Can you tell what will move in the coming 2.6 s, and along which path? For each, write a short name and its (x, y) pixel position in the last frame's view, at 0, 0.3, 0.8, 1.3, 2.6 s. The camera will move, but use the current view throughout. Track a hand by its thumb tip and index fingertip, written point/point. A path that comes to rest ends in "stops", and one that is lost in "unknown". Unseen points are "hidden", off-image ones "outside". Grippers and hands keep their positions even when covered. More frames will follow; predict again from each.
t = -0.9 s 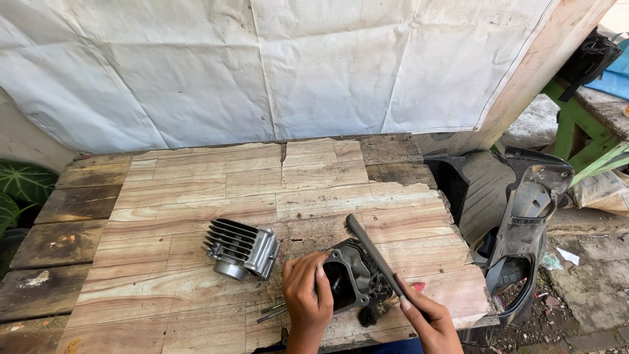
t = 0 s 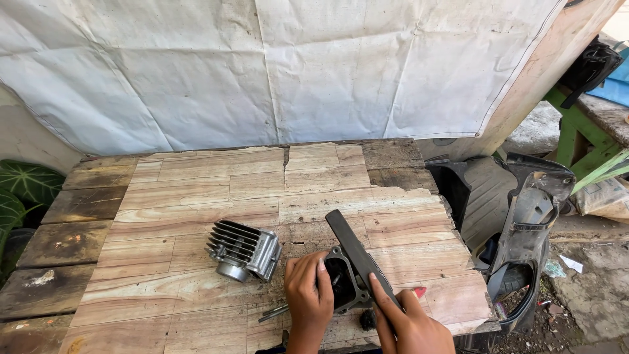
wire brush with dark handle: (361, 259) (359, 259) (365, 247) (373, 254) (378, 250)
right hand: (381, 314)/(373, 277) (378, 318)/(370, 282) (384, 284)/(381, 261) (399, 295)/(391, 269) (401, 292)/(395, 274)

